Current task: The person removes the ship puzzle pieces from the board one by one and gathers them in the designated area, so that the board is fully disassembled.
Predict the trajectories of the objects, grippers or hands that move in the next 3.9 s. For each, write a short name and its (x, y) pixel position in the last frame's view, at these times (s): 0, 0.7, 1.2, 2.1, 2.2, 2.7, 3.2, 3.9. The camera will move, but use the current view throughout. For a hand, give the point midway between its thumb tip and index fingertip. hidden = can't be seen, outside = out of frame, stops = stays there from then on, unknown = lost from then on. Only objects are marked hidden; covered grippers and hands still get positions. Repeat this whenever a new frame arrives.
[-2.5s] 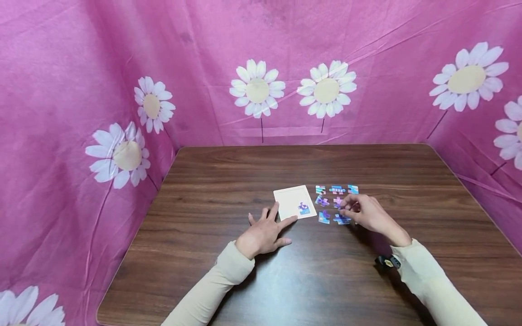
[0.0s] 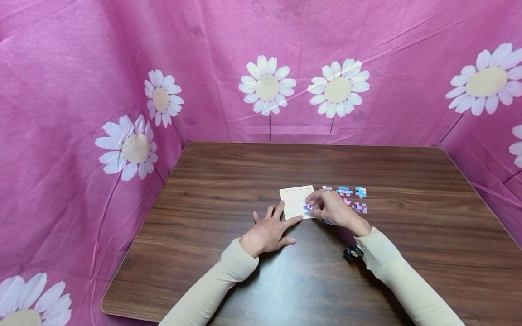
blue and purple corner puzzle piece: (309, 209) (310, 208) (315, 208) (341, 206) (344, 206) (357, 213) (364, 219) (364, 224)
right hand: (314, 210) (313, 209) (320, 204) (350, 201) (352, 201) (364, 207) (372, 215) (372, 221)

